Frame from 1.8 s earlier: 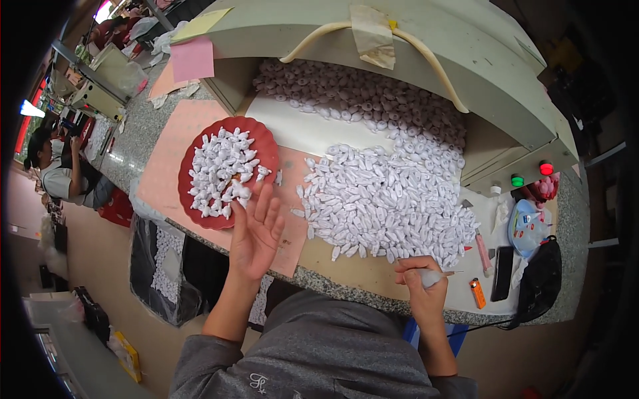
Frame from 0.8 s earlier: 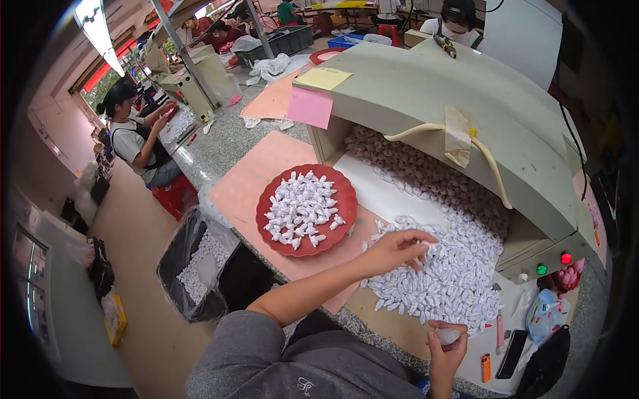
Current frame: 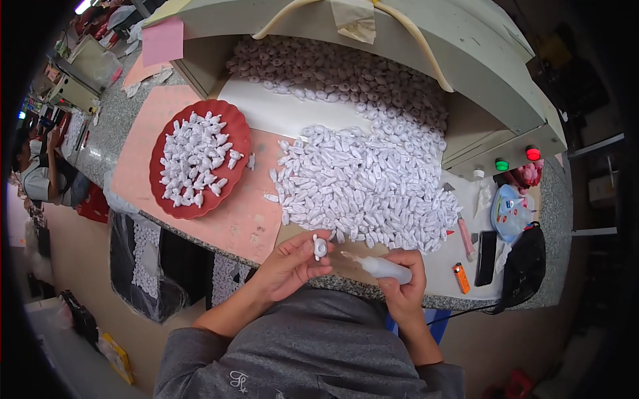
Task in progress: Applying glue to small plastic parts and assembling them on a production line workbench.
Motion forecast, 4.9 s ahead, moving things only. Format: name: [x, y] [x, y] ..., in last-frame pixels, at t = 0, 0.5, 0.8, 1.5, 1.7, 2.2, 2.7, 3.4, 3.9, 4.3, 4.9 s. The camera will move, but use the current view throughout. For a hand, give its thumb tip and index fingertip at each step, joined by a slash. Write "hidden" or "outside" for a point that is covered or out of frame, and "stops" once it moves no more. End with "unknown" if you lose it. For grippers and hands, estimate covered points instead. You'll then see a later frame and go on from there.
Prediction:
translucent glue bottle: [384, 268] [376, 274] [373, 272] [374, 273] [375, 274] [376, 276] [374, 275] [377, 272] [396, 264] [459, 256] [471, 255]
orange lighter: [461, 278] [461, 278] [461, 278] [461, 278] [461, 278] [461, 278] [461, 278] [461, 278] [461, 278] [461, 278] [476, 274]
rounded white plastic part: [319, 247] [321, 248] [322, 249] [323, 250] [323, 249] [324, 251] [324, 250] [322, 251] [316, 250] [304, 241] [305, 239]
right hand: [376, 279]/[386, 260] [363, 281]/[382, 262] [360, 279]/[378, 261] [359, 279]/[378, 262] [361, 280]/[379, 261] [362, 281]/[379, 264] [361, 280]/[378, 264] [367, 275]/[383, 263] [389, 269]/[397, 257] [449, 258]/[462, 254] [471, 274]/[477, 266]

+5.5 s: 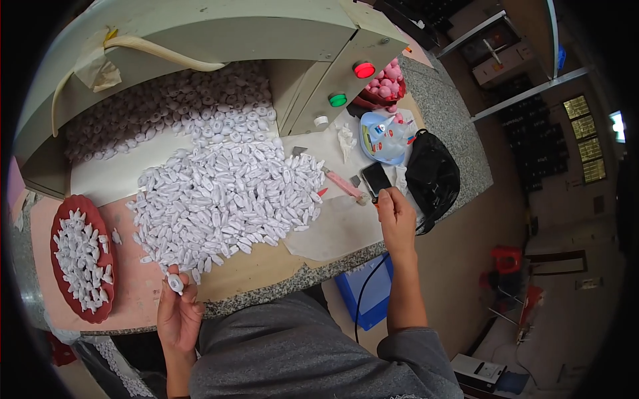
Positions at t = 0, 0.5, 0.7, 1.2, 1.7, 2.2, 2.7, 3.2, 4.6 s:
translucent glue bottle: [361, 199] [361, 199] [361, 199] [361, 199] [361, 199] [269, 277] [257, 372] [268, 269] [252, 281]
orange lighter: [377, 204] [376, 208] [376, 208] [376, 211] [370, 217] [364, 223] stops
rounded white plastic part: [175, 283] [174, 283] [174, 283] [176, 284] [183, 285] [187, 271] [176, 274] [196, 274] [205, 275]
left hand: [164, 284]/[174, 265] [163, 284]/[171, 266] [163, 284]/[172, 266] [165, 284]/[173, 267] [169, 291]/[180, 270] [173, 279]/[186, 261] [164, 282]/[176, 265] [182, 279]/[195, 263] [191, 278]/[207, 263]
right hand: [384, 193]/[382, 204] [383, 193]/[385, 195] [383, 193]/[386, 195] [379, 206]/[384, 204] [336, 210]/[343, 193] [265, 297]/[260, 275] [261, 385]/[229, 373] [263, 282]/[260, 261] [246, 292]/[250, 269]

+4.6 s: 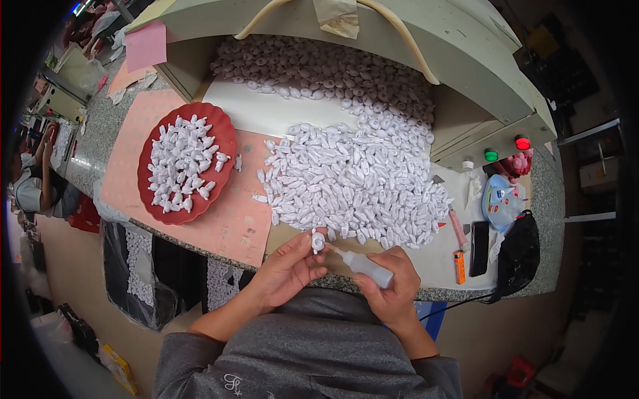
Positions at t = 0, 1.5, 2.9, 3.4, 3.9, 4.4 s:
translucent glue bottle: [368, 268] [364, 272] [406, 251] [361, 266] [368, 264] [381, 277]
rounded white plastic part: [318, 241] [316, 242] [294, 240] [290, 240] [302, 243] [316, 247]
slender white plastic part: hidden hidden hidden [358, 240] [361, 248] [347, 259]
left hand: [304, 237]/[324, 232] [305, 237]/[325, 235] [286, 238]/[302, 237] [279, 239]/[295, 233] [286, 243]/[303, 235] [301, 247]/[318, 236]
right hand: [357, 275]/[375, 257] [353, 279]/[371, 261] [393, 257]/[410, 245] [360, 253]/[362, 243] [362, 254]/[365, 244] [352, 270]/[352, 256]

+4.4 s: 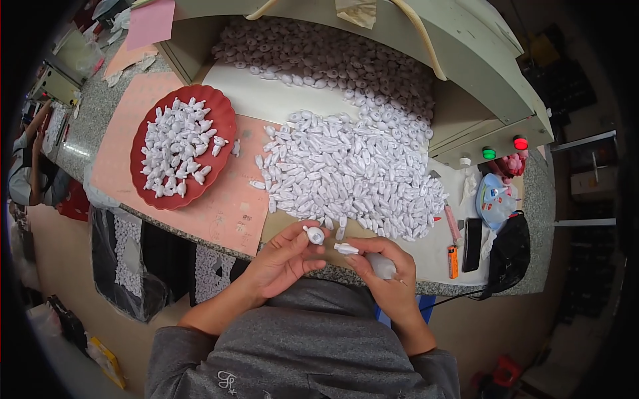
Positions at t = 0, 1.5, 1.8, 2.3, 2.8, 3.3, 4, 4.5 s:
translucent glue bottle: [381, 266] [360, 266] [353, 263] [387, 248] [407, 253] [377, 245] [348, 250] [353, 241]
rounded white plastic part: [315, 235] [319, 246] [311, 241] [222, 135] hidden hidden hidden hidden
slender white plastic part: [346, 248] [330, 251] [320, 247] [218, 142] hidden hidden hidden hidden
rounded white plastic part: hidden hidden hidden hidden hidden [296, 165] [292, 208] [301, 208]
left hand: [300, 235]/[317, 224] [310, 253]/[316, 244] [303, 246]/[312, 234] [233, 136]/[228, 118] [353, 103]/[346, 96] [299, 170]/[315, 153] [281, 210]/[299, 196] [287, 212]/[304, 197]
right hand: [352, 260]/[352, 245] [335, 259]/[338, 248] [326, 258]/[329, 244] [363, 245]/[367, 226] [386, 244]/[389, 227] [353, 244]/[365, 224] [330, 254]/[344, 241] [336, 249]/[342, 235]

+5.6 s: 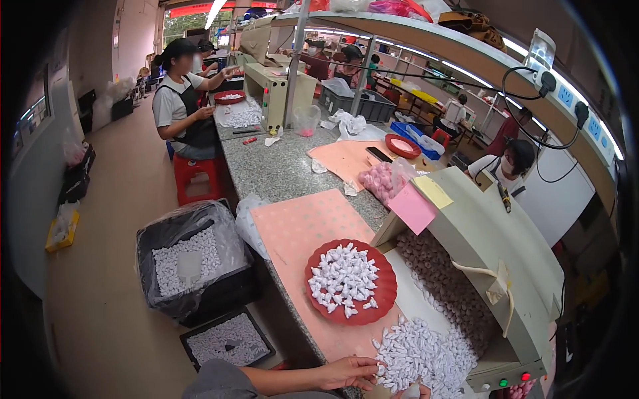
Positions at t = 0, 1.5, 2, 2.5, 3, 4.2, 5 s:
translucent glue bottle: [411, 392] outside outside outside outside outside outside
rounded white plastic part: [380, 370] [387, 382] [388, 383] [387, 384] [389, 382] [377, 360] [385, 383]
left hand: [374, 368]/[384, 368] [385, 376]/[391, 380] [386, 376]/[391, 382] [386, 377]/[392, 382] [386, 377]/[393, 380] [372, 354]/[380, 358] [381, 378]/[388, 378]
right hand: [410, 395]/[409, 387] outside outside outside outside outside outside

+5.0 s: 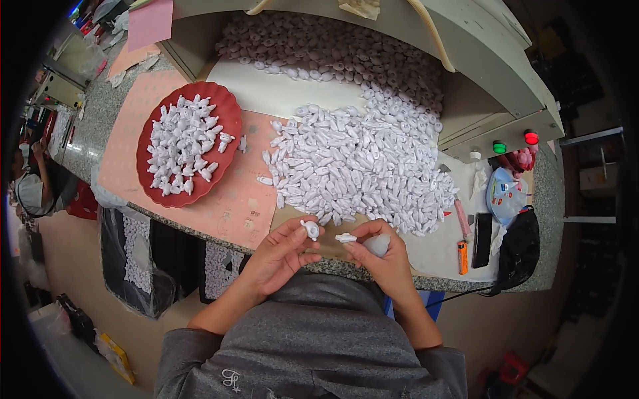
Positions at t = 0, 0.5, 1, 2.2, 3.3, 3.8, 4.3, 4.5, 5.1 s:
translucent glue bottle: [377, 244] [363, 255] [366, 258] [409, 240] [421, 254] [380, 246] [394, 253] [400, 254] [379, 258]
rounded white plastic part: [312, 230] [319, 237] [320, 241] hidden hidden hidden hidden hidden hidden
slender white plastic part: [345, 238] [330, 241] [333, 246] hidden hidden hidden hidden hidden hidden
rounded white plastic part: hidden hidden hidden hidden [334, 73] [326, 210] [330, 222] [327, 227] [325, 229]
left hand: [298, 229]/[313, 219] [312, 243]/[320, 228] [315, 249]/[321, 235] outside [333, 84]/[329, 73] [322, 221]/[326, 206] [321, 224]/[337, 214] [313, 227]/[328, 217] [314, 228]/[331, 221]
right hand: [349, 248]/[355, 236] [338, 250]/[342, 241] [342, 254]/[346, 245] [386, 231]/[384, 220] [403, 245]/[414, 234] [358, 256]/[366, 234] [384, 262]/[394, 242] [379, 267]/[401, 242] [360, 266]/[384, 245]

